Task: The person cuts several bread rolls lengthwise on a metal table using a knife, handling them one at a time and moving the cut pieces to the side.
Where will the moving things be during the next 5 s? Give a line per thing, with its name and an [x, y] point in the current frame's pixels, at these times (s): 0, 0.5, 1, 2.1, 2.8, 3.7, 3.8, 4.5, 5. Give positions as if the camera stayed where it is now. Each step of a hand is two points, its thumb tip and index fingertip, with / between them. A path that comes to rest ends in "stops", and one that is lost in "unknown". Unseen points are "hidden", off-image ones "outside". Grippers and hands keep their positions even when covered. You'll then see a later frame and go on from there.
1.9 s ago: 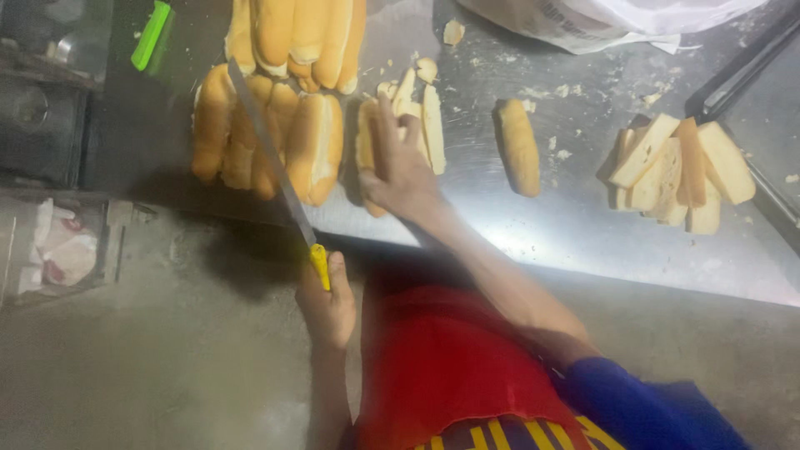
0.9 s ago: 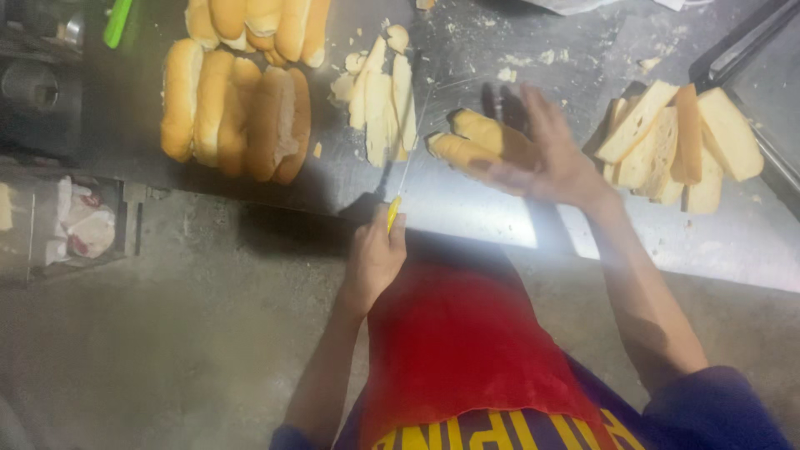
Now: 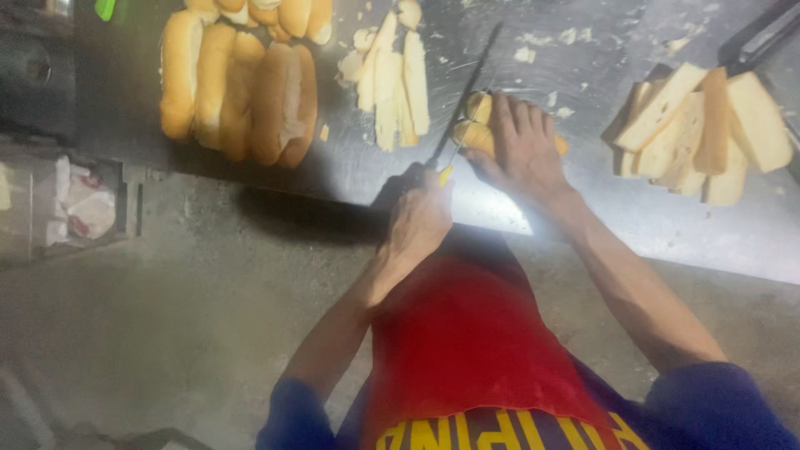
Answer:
yellow-handled bread knife: [470, 115] [473, 124] [403, 109] [454, 117] [415, 164] [454, 126] [455, 121] [435, 158] [444, 178]
golden bread roll: [500, 145] [504, 140] [497, 139] [512, 118] [510, 117] [533, 98] stops
golden bread roll: [516, 126] [501, 123] [457, 122] [473, 139] [482, 130] [435, 140] [426, 143] [399, 140] [392, 145]
left hand: [446, 186]/[433, 185] [439, 205]/[436, 203] [392, 180]/[379, 187] [436, 194]/[430, 191] [400, 237]/[392, 226] [443, 206]/[433, 194] [444, 201]/[434, 200] [417, 228]/[407, 228] [426, 259]/[423, 263]
right hand: [467, 153]/[502, 92] [470, 151]/[507, 91] [453, 171]/[435, 112] [460, 154]/[491, 89] [454, 136]/[491, 79] [488, 119]/[504, 86] [468, 122]/[483, 83] [454, 122]/[466, 83] [452, 121]/[466, 80]

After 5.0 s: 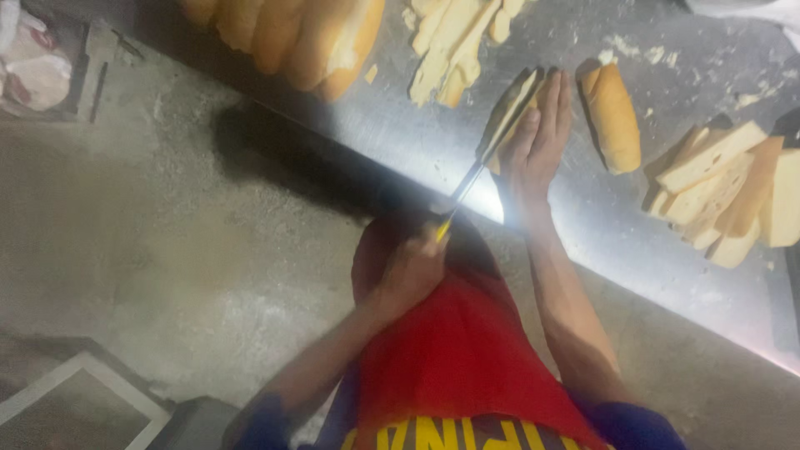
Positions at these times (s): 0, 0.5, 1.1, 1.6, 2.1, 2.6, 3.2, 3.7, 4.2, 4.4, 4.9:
yellow-handled bread knife: [485, 162] [471, 102] [512, 103] [478, 155] [450, 147] [506, 111] [507, 117] [497, 127] [493, 121] [493, 117] [371, 198]
golden bread roll: [519, 125] [545, 129] [512, 130] [505, 127] [506, 132] [505, 120] [515, 118] [515, 124] [514, 110] [518, 97] [530, 109]
left hand: [442, 238]/[435, 241] [440, 181]/[437, 161] [475, 182]/[463, 178] [445, 233]/[440, 228] [426, 217]/[409, 201] [468, 192]/[453, 185] [468, 197]/[455, 188] [455, 202]/[440, 194] [452, 192]/[437, 188] [457, 187]/[440, 180] [360, 277]/[352, 277]
right hand: [535, 110]/[555, 70] [531, 159]/[548, 117] [521, 112]/[539, 76] [524, 105]/[542, 66] [524, 114]/[543, 76] [527, 101]/[540, 71] [535, 105]/[547, 78] [539, 102]/[557, 75] [510, 111]/[541, 70] [507, 99]/[535, 58] [532, 111]/[569, 75]

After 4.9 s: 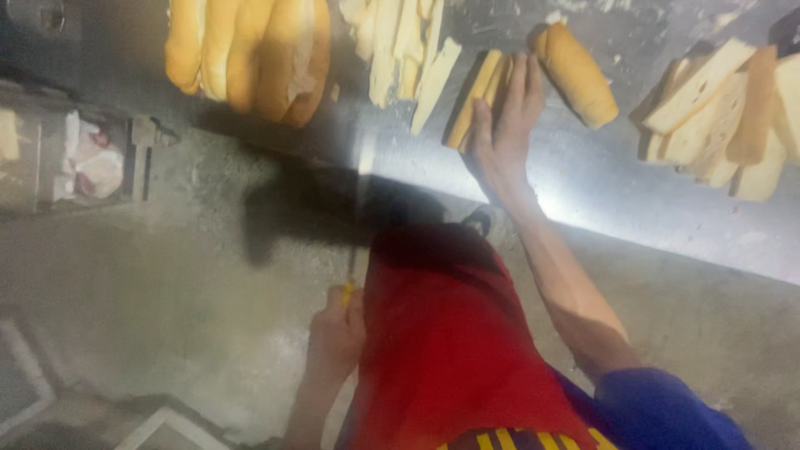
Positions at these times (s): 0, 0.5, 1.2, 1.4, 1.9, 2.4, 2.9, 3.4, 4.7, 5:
yellow-handled bread knife: [358, 219] [411, 118] [427, 135] [435, 122] [483, 97] [466, 144] [465, 160] [436, 111] [488, 139] [474, 151]
golden bread roll: [576, 75] [576, 75] [548, 93] [496, 114] [491, 119] [493, 120] [485, 126] [537, 123] [500, 132] [498, 124]
golden bread roll: [481, 100] [533, 108] [726, 117] stops
left hand: [358, 296]/[354, 297] [408, 184]/[397, 183] [418, 210]/[406, 217] [429, 201]/[418, 202] [460, 180]/[448, 179] [440, 213]/[427, 205] [431, 253]/[433, 248] [417, 192]/[409, 186] [459, 227]/[456, 232] [443, 231]/[435, 224]
right hand: [483, 101]/[515, 55] [521, 133]/[586, 79] [516, 104]/[583, 30] [467, 113]/[544, 51] [494, 107]/[505, 68] [503, 107]/[519, 64] [493, 113]/[512, 70] [522, 163]/[529, 115] [504, 116]/[522, 76] [505, 108]/[523, 67]

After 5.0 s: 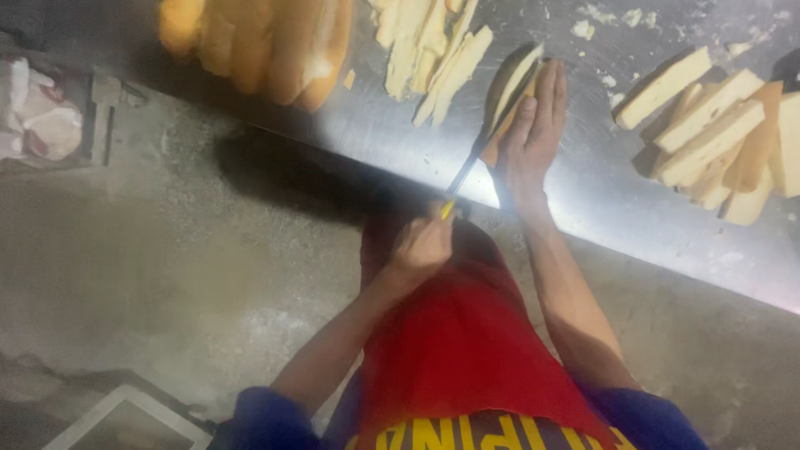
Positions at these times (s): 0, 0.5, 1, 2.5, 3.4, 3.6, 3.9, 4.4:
yellow-handled bread knife: [484, 144] [461, 114] [541, 107] [510, 137] [500, 132] [523, 111] [509, 130] [434, 179]
golden bread roll: [515, 119] [545, 124] [542, 118] [549, 112] [561, 110] [567, 96] [562, 99] [566, 85]
left hand: [445, 221]/[436, 214] [428, 189]/[416, 176] [500, 185]/[483, 176] [467, 206]/[453, 196] [457, 201]/[444, 190] [479, 189]/[464, 172] [475, 190]/[457, 184] [405, 252]/[389, 245]
right hand: [528, 104]/[546, 65] [537, 144]/[535, 91] [586, 105]/[605, 88] [556, 100]/[584, 73] [536, 93]/[572, 52] [531, 93]/[567, 50] [536, 89]/[571, 51] [555, 88]/[609, 69]

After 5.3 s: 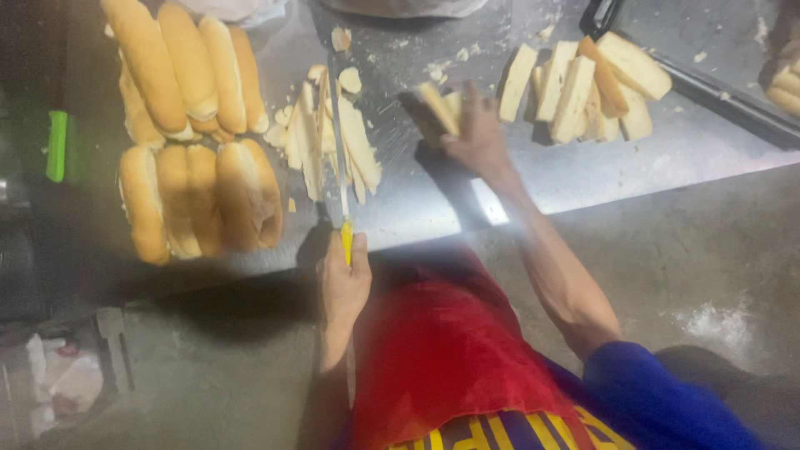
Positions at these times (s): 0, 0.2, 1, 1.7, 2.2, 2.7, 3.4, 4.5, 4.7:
yellow-handled bread knife: [341, 169] [342, 166] [208, 258] [279, 186] [383, 170] [390, 168] [389, 217] [399, 189] [402, 175]
golden bread roll: [448, 112] [579, 68] [607, 67] stops
golden bread roll: [240, 195] [240, 195] [169, 237] [441, 128] [412, 152] [408, 150] [422, 143] [431, 154] [428, 150]
left hand: [361, 236]/[353, 238] [360, 234]/[350, 241] [280, 302]/[278, 297] [316, 251]/[314, 254] [389, 232]/[382, 234] [392, 232]/[383, 234] [390, 287]/[384, 288] [393, 259]/[386, 264] [397, 249]/[391, 251]
right hand: [445, 139]/[476, 76] [557, 104]/[609, 40] [246, 208]/[186, 204] [437, 141]/[467, 111] [408, 174]/[408, 131] [401, 171]/[404, 135] [408, 163]/[411, 129] [414, 172]/[417, 136] [409, 167]/[414, 131]

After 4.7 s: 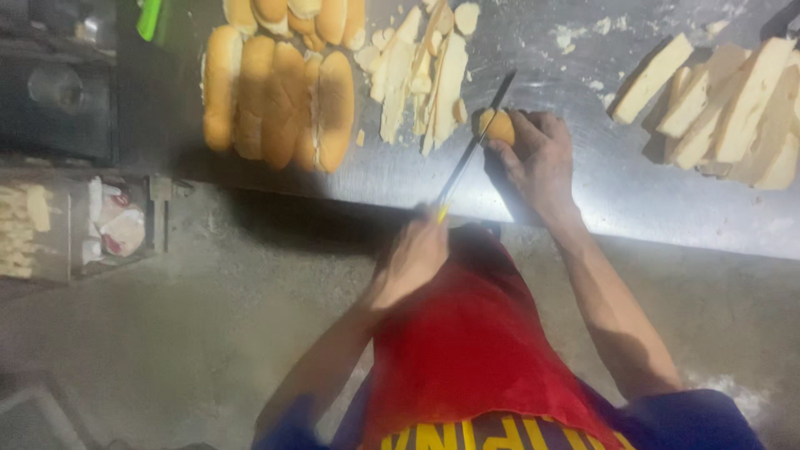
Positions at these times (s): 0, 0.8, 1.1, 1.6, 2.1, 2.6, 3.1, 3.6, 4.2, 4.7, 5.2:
yellow-handled bread knife: [472, 150] [495, 139] [471, 132] [473, 126] [465, 115] [459, 141] [468, 130] [452, 175] [425, 144] [487, 111] [477, 148]
golden bread roll: [521, 135] [513, 150] [520, 146] [493, 137] [468, 135] [461, 136] [463, 138] [458, 136] [493, 134] [489, 140] [487, 127]
left hand: [441, 223]/[433, 222] [475, 213]/[466, 210] [459, 199]/[452, 183] [464, 204]/[455, 195] [461, 199]/[452, 187] [450, 222]/[444, 211] [463, 218]/[461, 215] [443, 252]/[438, 242] [420, 213]/[412, 213] [474, 187]/[461, 184] [461, 228]/[455, 224]
right hand: [491, 146]/[510, 110] [531, 141]/[563, 110] [527, 165]/[526, 125] [517, 127]/[538, 108] [472, 116]/[476, 80] [467, 116]/[475, 81] [469, 119]/[474, 84] [464, 114]/[474, 77] [483, 155]/[499, 119] [500, 121]/[509, 85] [498, 115]/[506, 82]

